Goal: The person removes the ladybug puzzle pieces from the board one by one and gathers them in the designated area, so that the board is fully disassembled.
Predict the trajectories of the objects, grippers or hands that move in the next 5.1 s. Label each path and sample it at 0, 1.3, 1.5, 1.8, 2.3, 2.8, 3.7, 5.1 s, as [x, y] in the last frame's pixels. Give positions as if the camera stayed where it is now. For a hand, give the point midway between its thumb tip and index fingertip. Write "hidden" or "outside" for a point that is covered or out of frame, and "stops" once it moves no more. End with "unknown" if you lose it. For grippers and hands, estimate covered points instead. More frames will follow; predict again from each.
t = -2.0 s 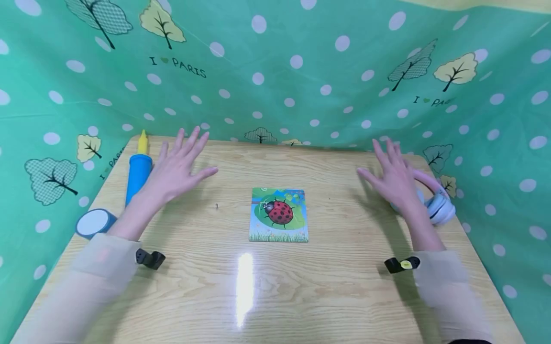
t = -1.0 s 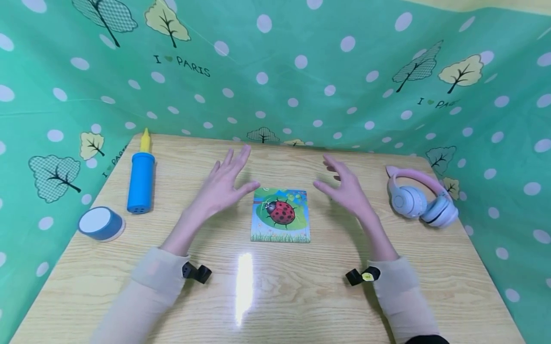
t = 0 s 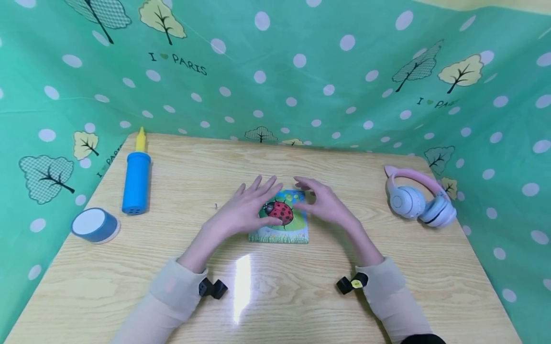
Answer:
left hand: [279, 202] [277, 221] stops

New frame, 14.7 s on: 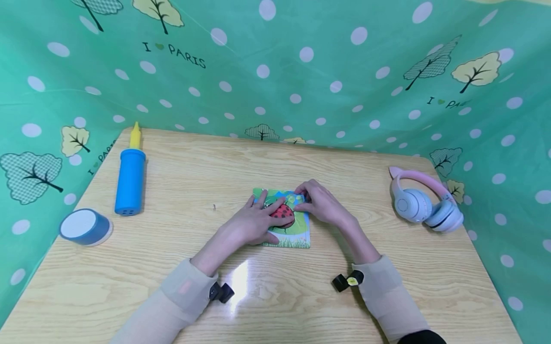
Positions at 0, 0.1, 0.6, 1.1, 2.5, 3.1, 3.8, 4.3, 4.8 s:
blue puzzle piece with yellow flowers: [295, 201] [295, 200] [296, 201] [296, 198] [337, 186] [362, 187] [361, 192] stops
right hand: [292, 201] [292, 201] [292, 201] [291, 200] [335, 181] [358, 183] [359, 191] [360, 192] [344, 179]

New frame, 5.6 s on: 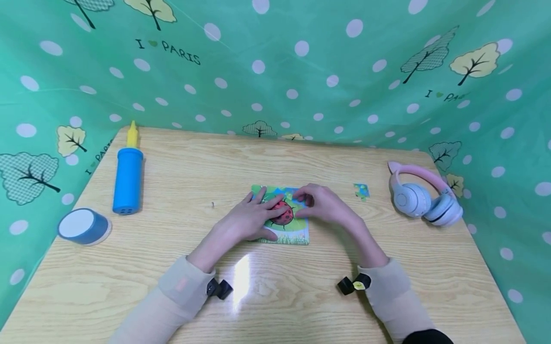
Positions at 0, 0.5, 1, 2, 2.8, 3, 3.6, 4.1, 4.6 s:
red and green ladybug puzzle piece: [294, 214] [294, 214] [294, 214] [294, 213] [294, 212] [294, 211] [294, 209] [310, 205] [357, 204]
right hand: [291, 207] [291, 214] [291, 215] [288, 216] [289, 217] [289, 217] [287, 213] [305, 203] [354, 200]

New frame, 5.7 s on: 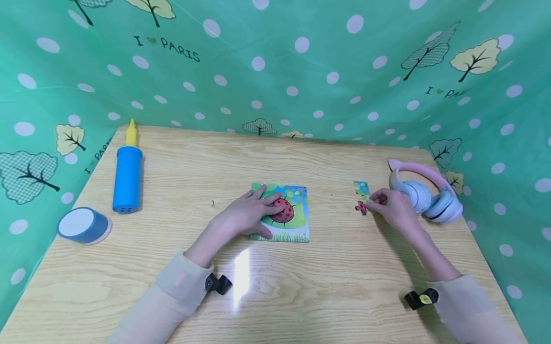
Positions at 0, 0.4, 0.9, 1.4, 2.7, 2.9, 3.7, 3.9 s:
right hand: [368, 203] [367, 201] [328, 200] [294, 220] [291, 229] stops

